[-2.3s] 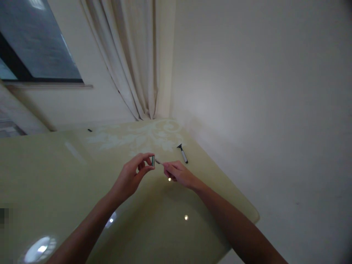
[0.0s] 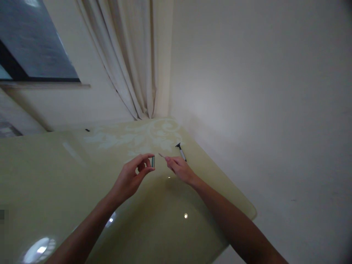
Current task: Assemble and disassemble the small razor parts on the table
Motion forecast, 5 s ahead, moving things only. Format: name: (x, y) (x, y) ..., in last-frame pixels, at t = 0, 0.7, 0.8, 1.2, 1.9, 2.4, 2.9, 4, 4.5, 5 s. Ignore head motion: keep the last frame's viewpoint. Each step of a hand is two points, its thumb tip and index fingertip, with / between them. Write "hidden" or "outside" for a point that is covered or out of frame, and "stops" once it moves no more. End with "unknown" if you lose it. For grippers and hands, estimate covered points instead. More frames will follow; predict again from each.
white toothbrush with dark bristles: (167, 160) (166, 162) (164, 166) (165, 162) (166, 161) (163, 167) (166, 162) (166, 162) (163, 170) (167, 162)

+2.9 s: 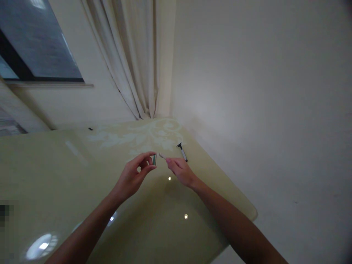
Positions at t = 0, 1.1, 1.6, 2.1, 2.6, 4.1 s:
green and black razor cartridge: (155, 160) (155, 161) (155, 160) (154, 159) (157, 162) (171, 154)
white toothbrush with dark bristles: (167, 161) (168, 161) (165, 169) (168, 161) (167, 168) (192, 144)
left hand: (155, 164)/(156, 154) (155, 165)/(157, 156) (154, 164)/(156, 155) (154, 164)/(155, 154) (156, 166)/(158, 157) (172, 158)/(171, 152)
right hand: (165, 159)/(172, 171) (164, 159)/(172, 171) (163, 163)/(171, 173) (164, 161)/(173, 172) (164, 161)/(172, 172) (190, 145)/(187, 142)

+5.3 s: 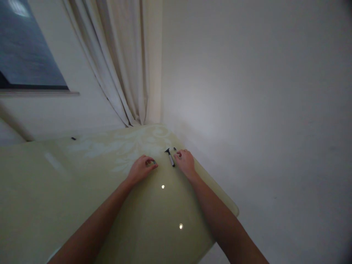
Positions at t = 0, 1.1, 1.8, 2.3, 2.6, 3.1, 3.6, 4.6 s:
green and black razor cartridge: (155, 162) (106, 174) stops
green and black razor cartridge: (167, 150) (113, 162) (113, 162) (113, 162) (114, 162) (147, 154) (136, 175) (160, 158)
silver and black razor handle: (171, 158) (117, 173) (117, 172) (117, 172) (116, 173) (150, 170) (146, 184) (175, 156)
white toothbrush with dark bristles: (179, 155) (181, 157) (139, 164) (126, 169) stops
left hand: (155, 164)/(153, 162) (110, 175)/(109, 171) (107, 172)/(104, 174) (111, 172)/(106, 182) (120, 175)/(115, 183) (140, 173)/(138, 180) (137, 180)/(140, 170) (161, 163)/(161, 155)
right hand: (175, 154)/(177, 154) (124, 168)/(127, 164) (146, 165)/(143, 162) (143, 168)/(143, 166) (151, 165)/(151, 168) (145, 167)/(143, 170) (141, 177)/(138, 187) (178, 144)/(172, 152)

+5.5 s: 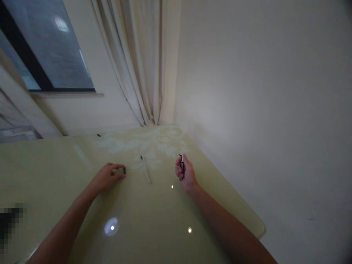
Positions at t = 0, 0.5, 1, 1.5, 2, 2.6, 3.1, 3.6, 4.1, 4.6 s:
green and black razor cartridge: (124, 171) (158, 172) (162, 172) (157, 170) stops
silver and black razor handle: (182, 167) (171, 173) (176, 173) (171, 174) (167, 175) stops
left hand: (125, 174)/(123, 167) (157, 176)/(162, 167) (161, 175)/(163, 171) (160, 177)/(161, 166) (159, 178)/(161, 166) (160, 179)/(161, 167) (159, 179)/(161, 166) (160, 180)/(161, 167) (159, 180)/(160, 169) (161, 177)/(159, 169)
right hand: (183, 154)/(177, 163) (164, 172)/(160, 171) (162, 177)/(163, 173) (170, 172)/(162, 176) (165, 175)/(165, 186) (166, 174)/(168, 186) (166, 176)/(167, 187) (166, 175)/(169, 187) (163, 176)/(168, 187) (162, 174)/(167, 186)

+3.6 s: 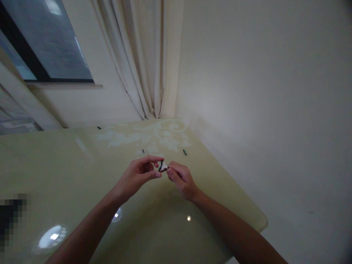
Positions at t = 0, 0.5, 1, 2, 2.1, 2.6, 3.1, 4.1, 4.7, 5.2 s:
green and black razor cartridge: (161, 166) (159, 167) (159, 166) (169, 145) (188, 138) (189, 145) stops
green and black razor cartridge: (185, 153) (185, 153) (185, 153) (185, 153) (185, 153) (185, 153) (178, 156) (164, 162) (164, 164) (164, 165)
silver and black razor handle: (170, 169) (168, 169) (168, 168) (179, 155) (195, 147) (195, 150) (196, 153) stops
white toothbrush with dark bristles: (145, 154) (145, 154) (145, 154) (145, 154) (145, 154) (150, 167) (198, 173) (184, 162) (172, 162) (173, 160)
left hand: (162, 174)/(163, 161) (161, 174)/(162, 163) (163, 171)/(161, 162) (156, 161)/(154, 155) (154, 168)/(154, 160) (152, 178)/(160, 180) (179, 178)/(187, 174) (165, 165)/(162, 158) (167, 175)/(166, 172) (163, 170)/(167, 160)
right hand: (168, 169)/(171, 180) (166, 170)/(170, 181) (165, 168)/(169, 179) (176, 155)/(173, 156) (191, 147)/(190, 147) (194, 149)/(193, 150) (175, 149)/(173, 156) (171, 156)/(170, 161) (167, 167)/(169, 169) (169, 160)/(165, 167)

